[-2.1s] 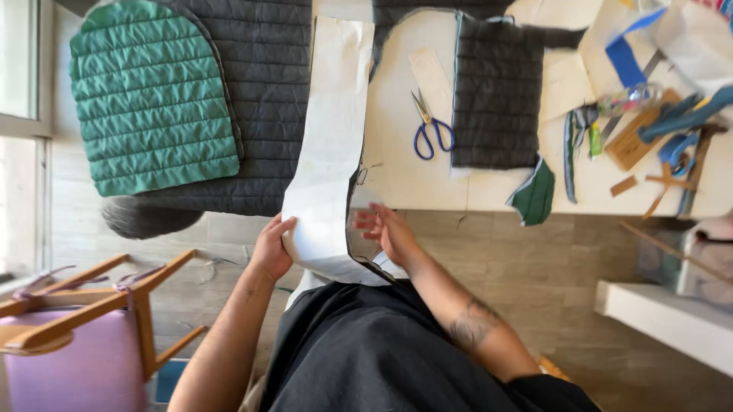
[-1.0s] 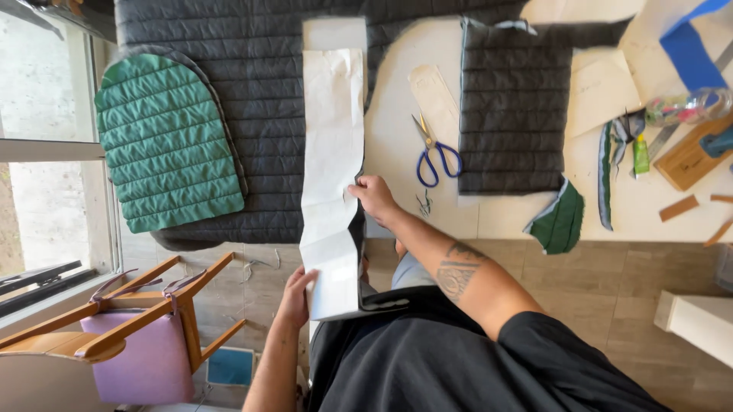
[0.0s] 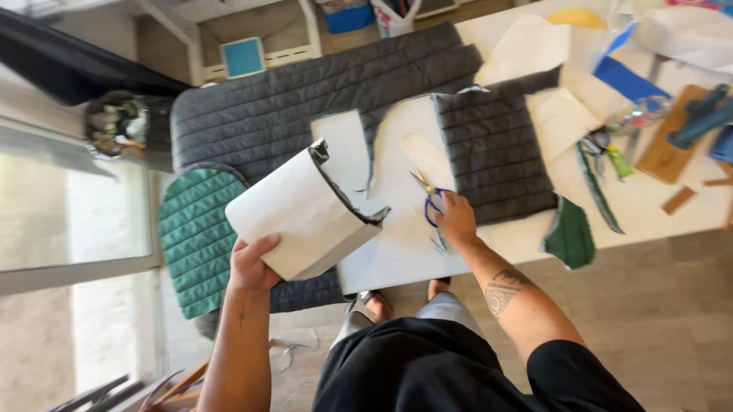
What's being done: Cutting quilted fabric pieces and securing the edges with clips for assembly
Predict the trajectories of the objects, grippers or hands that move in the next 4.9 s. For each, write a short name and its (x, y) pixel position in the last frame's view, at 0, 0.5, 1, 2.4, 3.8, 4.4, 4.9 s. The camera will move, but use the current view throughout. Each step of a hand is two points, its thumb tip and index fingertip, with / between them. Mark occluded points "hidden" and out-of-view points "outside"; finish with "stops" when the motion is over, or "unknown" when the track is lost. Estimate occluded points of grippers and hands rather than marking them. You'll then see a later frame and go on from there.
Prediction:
long white paper pattern strip: (295, 217) (243, 260) (255, 255) (215, 239) (207, 239) (213, 236) (224, 236)
long green and black quilted fabric strip: (338, 192) (264, 203) (304, 232) (261, 211) (247, 217) (257, 215) (270, 209)
blue-handled scissors: (432, 195) (435, 196) (417, 273) (429, 288) (433, 295) (433, 297) (439, 298)
left hand: (281, 237)/(273, 209) (244, 303)/(205, 244) (283, 311)/(257, 248) (286, 287)/(274, 246) (292, 291)/(281, 252) (295, 291)/(284, 253) (284, 287)/(271, 239)
right hand: (436, 210)/(442, 190) (435, 209)/(445, 196) (461, 339)/(410, 247) (449, 345)/(424, 254) (444, 340)/(420, 264) (438, 340)/(420, 269) (434, 334)/(424, 271)

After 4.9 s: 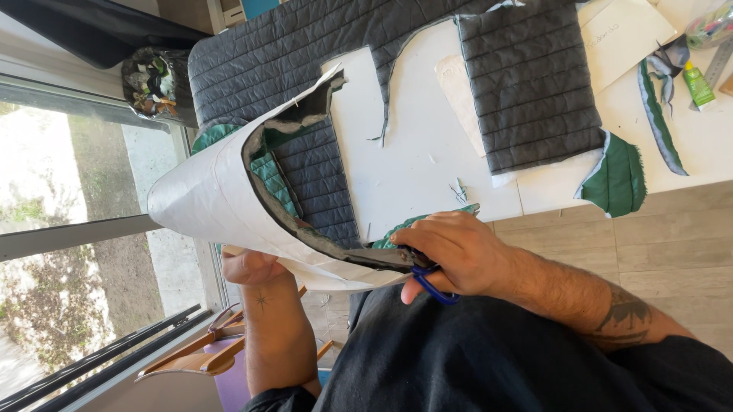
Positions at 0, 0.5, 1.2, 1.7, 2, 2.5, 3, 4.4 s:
long white paper pattern strip: (210, 200) (299, 177) (371, 155) (363, 177) (380, 186) (388, 143) (304, 125) (398, 151)
long green and black quilted fabric strip: (253, 172) (284, 189) (318, 207) (323, 153) (356, 167) (393, 186) hidden (370, 165)
blue-handled scissors: (412, 263) (467, 152) (443, 139) (428, 131) stops
left hand: (275, 247)/(256, 201) (305, 221)/(297, 192) (364, 272)/(377, 227) (341, 183)/(340, 176) (374, 186)/(374, 188) (370, 131)/(365, 126) (255, 93)/(234, 89) (443, 249)/(438, 249)
right hand: (400, 300)/(393, 237) (463, 162)/(474, 155) (390, 136)/(386, 131) (367, 178)/(368, 170) (392, 177)/(396, 177) (618, 127)/(617, 127) (438, 108)/(403, 151) (442, 234)/(436, 232)

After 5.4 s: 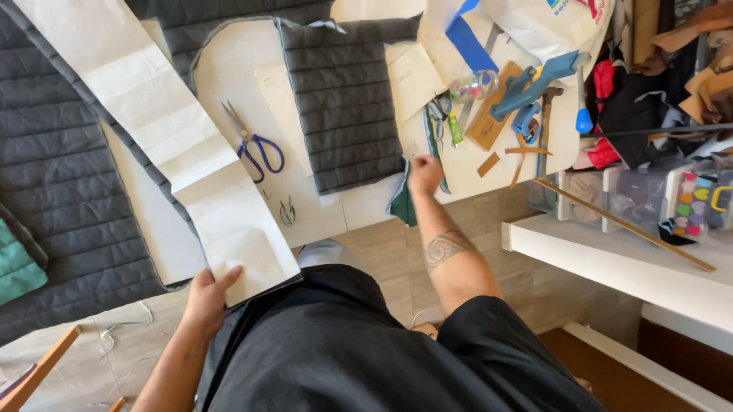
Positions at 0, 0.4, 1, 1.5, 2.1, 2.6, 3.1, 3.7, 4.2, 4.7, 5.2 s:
long white paper pattern strip: (166, 120) (168, 133) (206, 126) (270, 94) (262, 117) stops
long green and black quilted fabric strip: (132, 147) (122, 145) (123, 202) outside outside outside outside outside outside outside outside
left hand: (242, 264)/(235, 262) (258, 265)/(236, 263) (117, 292)/(108, 284) outside outside outside outside outside outside outside outside
right hand: (419, 159)/(418, 159) (317, 199)/(316, 201) (308, 122)/(310, 119) (380, 121)/(394, 122) (242, 219)/(202, 200) (132, 361)/(32, 369) (186, 331)/(184, 341) (39, 254)/(27, 247) (29, 294)/(11, 284) outside outside

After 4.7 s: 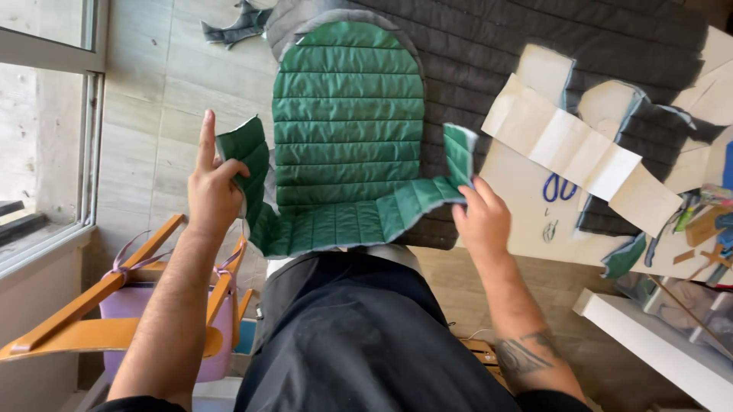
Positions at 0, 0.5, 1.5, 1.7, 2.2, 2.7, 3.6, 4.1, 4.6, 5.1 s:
long green and black quilted fabric strip: (344, 225) (348, 225) (371, 248) (383, 250) (417, 252) (408, 253) (405, 248) (408, 249) (414, 249) (417, 245)
left hand: (229, 164)/(244, 175) (265, 163)/(243, 122) (369, 157)/(362, 137) (389, 166)/(375, 137) (354, 224)/(356, 191) (332, 191)/(325, 164) (328, 205)/(328, 163) (338, 206)/(341, 165) (352, 199)/(352, 159) (379, 197)/(378, 156)
right hand: (458, 200)/(461, 188) (446, 184)/(438, 165) (470, 191)/(481, 193) (487, 205)/(489, 206) (509, 238)/(503, 236) (490, 233)/(487, 230) (494, 233)/(488, 232) (496, 237)/(490, 236) (496, 214)/(489, 215) (498, 209)/(489, 210)

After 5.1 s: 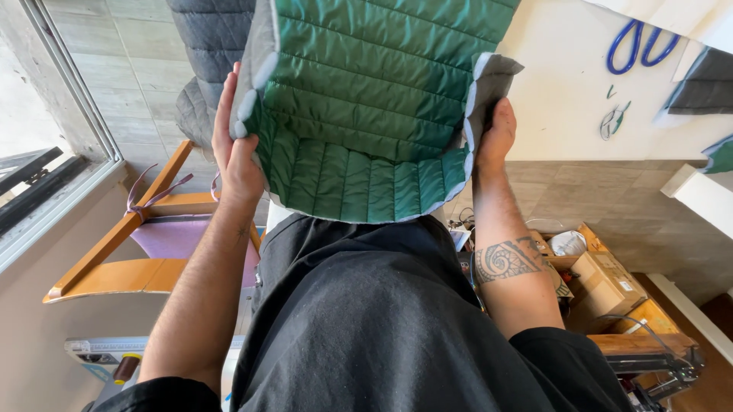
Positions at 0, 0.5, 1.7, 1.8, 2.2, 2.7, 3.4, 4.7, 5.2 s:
long green and black quilted fabric strip: (355, 187) (344, 184) (354, 194) (354, 194) (344, 194) (348, 142) (551, 55) (506, 123) (508, 128)
blue-handled scissors: (643, 42) (643, 42) (643, 42) (643, 42) (643, 42) (643, 42) (633, 34) (625, 239) (621, 228)
left hand: (253, 142)/(233, 74) (263, 135)/(247, 71) (342, 112)/(304, 67) (344, 114)/(305, 68) (297, 146)/(272, 75) (114, 109)/(45, 95) (595, 161)/(580, 131) (675, 178)/(660, 151) (677, 178)/(663, 155)
right hand: (503, 103)/(490, 107) (495, 81)/(493, 105) (478, 77)/(474, 91) (478, 77)/(474, 91) (487, 92)/(482, 98) (630, 232)/(588, 225) (630, 65)/(678, 35) (648, 298)/(605, 246) (637, 278)/(599, 233)

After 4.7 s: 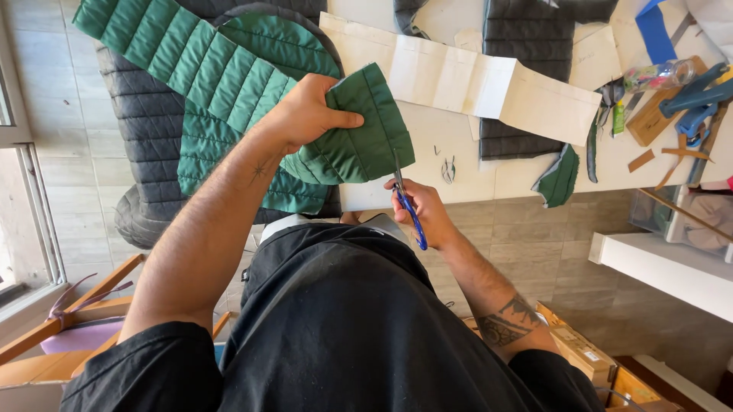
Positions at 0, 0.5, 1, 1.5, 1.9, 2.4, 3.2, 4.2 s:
long green and black quilted fabric strip: (235, 86) (238, 89) (244, 89) (243, 93) (248, 93) (249, 96) (252, 101) (250, 102)
blue-handled scissors: (404, 197) (403, 193) (404, 195) (403, 193) (404, 192) (397, 192) (393, 188) (395, 166)
left hand: (363, 120)/(356, 112) (363, 119)/(357, 112) (366, 126)/(362, 118) (370, 137)/(367, 130) (375, 145)/(370, 138) (375, 148)/(367, 138) (375, 156)/(366, 148) (373, 162)/(366, 149)
right hand: (398, 213)/(392, 204) (395, 205)/(390, 198) (390, 204)/(392, 204) (394, 199)/(389, 199) (392, 201)/(396, 206) (394, 204)/(397, 213) (390, 202)/(396, 206) (391, 176)/(395, 178)

